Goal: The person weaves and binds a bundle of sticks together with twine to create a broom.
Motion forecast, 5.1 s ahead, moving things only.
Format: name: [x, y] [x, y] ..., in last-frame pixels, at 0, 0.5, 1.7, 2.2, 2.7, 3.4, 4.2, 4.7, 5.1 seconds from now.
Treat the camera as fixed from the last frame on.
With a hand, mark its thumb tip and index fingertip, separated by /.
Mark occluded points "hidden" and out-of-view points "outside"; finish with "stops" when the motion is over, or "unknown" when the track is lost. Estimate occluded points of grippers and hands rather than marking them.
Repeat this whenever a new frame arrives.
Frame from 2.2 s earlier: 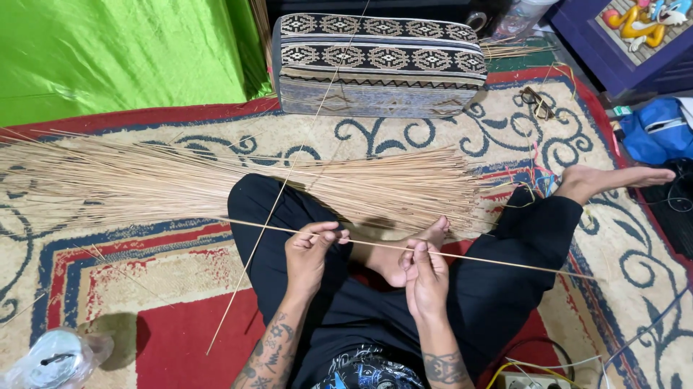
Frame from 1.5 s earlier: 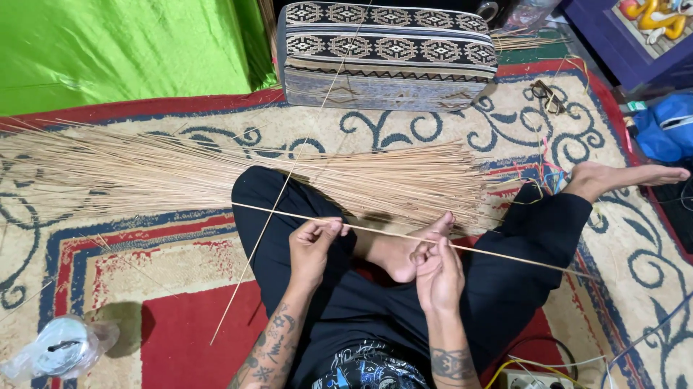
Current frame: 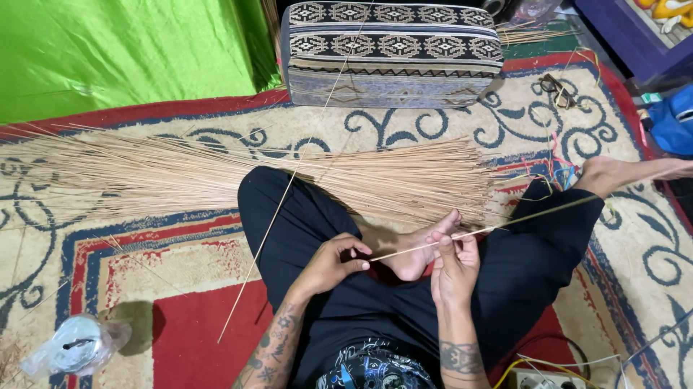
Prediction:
thin tan stick: [509, 224] [486, 251] [426, 245] [429, 235] [427, 238] [418, 239] [419, 239] [427, 245] [424, 247]
left hand: [369, 267]/[371, 252] [339, 229]/[344, 220] [316, 217]/[319, 207] [297, 212]/[303, 205] [297, 210]/[304, 202] [311, 216]/[313, 209] [310, 215]/[315, 210] [320, 219]/[324, 208] [339, 230]/[344, 216]
right hand: [444, 237]/[454, 236] [429, 238]/[434, 239] [417, 240]/[414, 235] [457, 235]/[453, 226] [463, 236]/[459, 234] [454, 233]/[451, 226] [444, 235]/[436, 227] [433, 239]/[429, 231] [428, 239]/[415, 236]

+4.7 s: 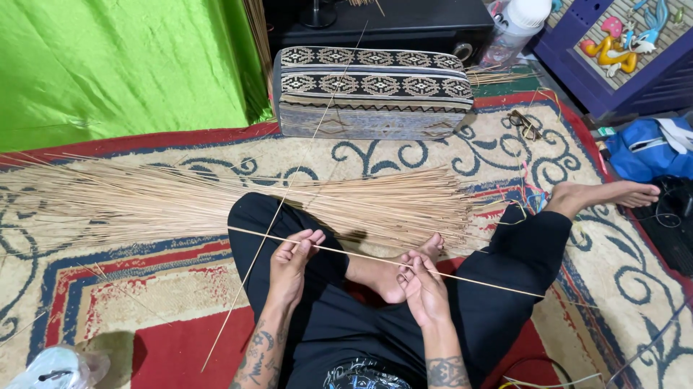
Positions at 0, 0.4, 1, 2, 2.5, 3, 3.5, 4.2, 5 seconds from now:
thin tan stick: [409, 266] [407, 267] [370, 257] [485, 249] [462, 204] [445, 186] [409, 178] [412, 186] [421, 191]
left hand: [307, 241]/[311, 231] [325, 251]/[330, 238] [330, 251]/[338, 248] [370, 294]/[375, 298] [373, 301]/[380, 314] [360, 285]/[362, 285] [354, 279]/[359, 282] [352, 278]/[357, 284] [352, 278]/[354, 268]
right hand: [416, 260]/[412, 253] [411, 260]/[399, 257] [404, 259]/[392, 255] [430, 254]/[423, 250] [420, 247]/[417, 240] [401, 231]/[402, 218] [383, 237]/[383, 227] [380, 237]/[383, 231] [397, 226]/[401, 221]

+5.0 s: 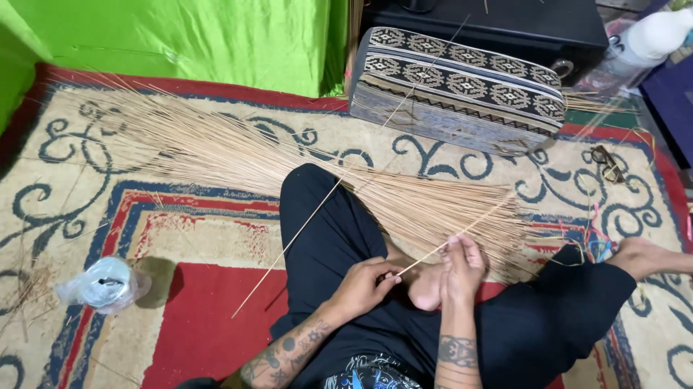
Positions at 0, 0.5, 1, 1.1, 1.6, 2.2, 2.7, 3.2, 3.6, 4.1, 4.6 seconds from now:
thin tan stick: [493, 211] [456, 158] [383, 164] [377, 170] [368, 178] [358, 185] stops
thin tan stick: hidden hidden hidden hidden hidden hidden [364, 195] [386, 218] [412, 242] [492, 287] [406, 237]
left hand: [399, 279]/[404, 270] [380, 266]/[384, 256] [341, 234]/[339, 217] [347, 229]/[341, 214] [321, 238]/[314, 226] [392, 227]/[399, 222] [400, 220]/[405, 217] [394, 227]/[401, 220] [425, 263]/[430, 259] [423, 259]/[431, 261] [395, 226]/[394, 223]
right hand: [452, 239]/[458, 235] [394, 243]/[397, 233] [423, 259]/[425, 256] [426, 258]/[428, 255] [422, 256]/[423, 253] [424, 259]/[425, 255] [422, 259]/[424, 255] [509, 270]/[504, 265] [434, 248]/[427, 250] [448, 253]/[444, 257] [524, 291]/[508, 284]

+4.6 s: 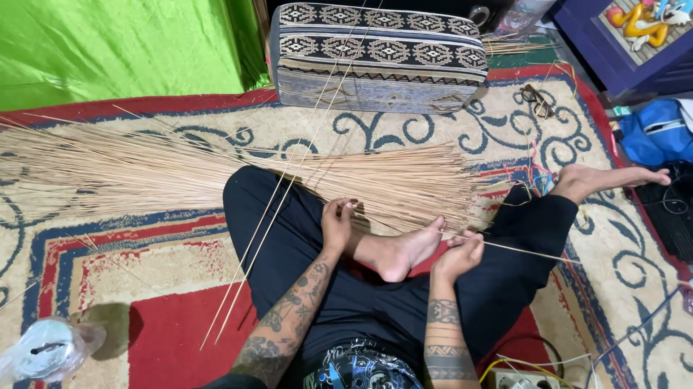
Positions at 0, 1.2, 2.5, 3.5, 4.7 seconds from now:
thin tan stick: [363, 213] [371, 224] [406, 245] [440, 253] [416, 249]
left hand: [350, 205]/[348, 201] [347, 205]/[343, 186] [311, 226]/[323, 216] [248, 218]/[243, 216] [287, 222]/[288, 217]
right hand: [481, 236]/[466, 233] [449, 235]/[434, 236] [436, 252]/[426, 252] [435, 246]/[426, 243] [419, 246]/[406, 239]

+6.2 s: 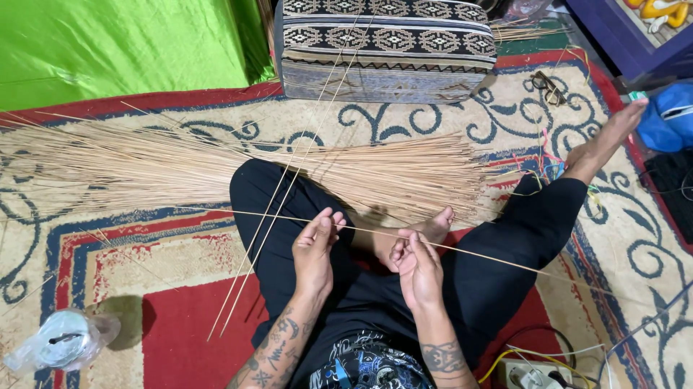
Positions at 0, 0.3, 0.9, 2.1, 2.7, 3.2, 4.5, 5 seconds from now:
thin tan stick: [406, 238] [418, 241] [428, 244] [400, 240] [400, 232] [403, 237] [424, 244] [428, 245]
left hand: [329, 219]/[330, 208] [345, 223]/[346, 212] [336, 219]/[338, 209] [343, 228]/[340, 224] [301, 215]/[300, 214] [353, 233]/[356, 215] [347, 223]/[355, 221] [347, 223]/[356, 221]
right hand: [414, 235]/[400, 229] [415, 236]/[403, 230] [418, 237]/[403, 230] [414, 237]/[402, 229] [424, 235]/[414, 226] [409, 237]/[400, 227] [410, 235]/[403, 229] [412, 237]/[405, 231]

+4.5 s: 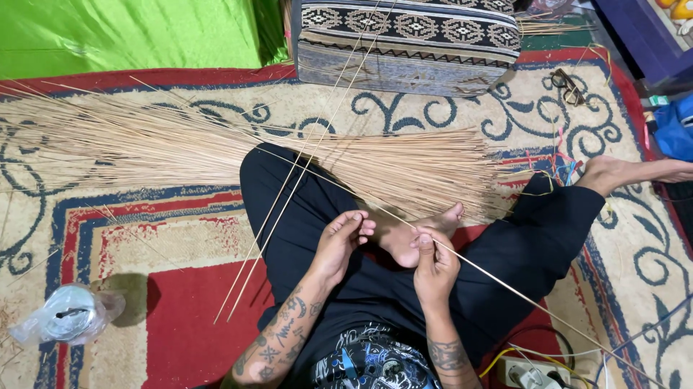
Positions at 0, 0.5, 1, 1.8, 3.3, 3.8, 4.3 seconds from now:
thin tan stick: [439, 242] [442, 244] [438, 242] [431, 234] [382, 222] [431, 225] [483, 151]
left hand: [359, 215]/[368, 214] [360, 216]/[368, 215] [359, 218]/[368, 216] [271, 158]/[228, 126] [257, 186]/[259, 182] [213, 180]/[215, 174] [346, 217]/[347, 210]
right hand: [425, 233]/[418, 225] [427, 234]/[420, 227] [430, 236]/[424, 227] [438, 237]/[429, 229] [423, 238]/[417, 221] [444, 235]/[444, 226] [451, 205]/[448, 196]

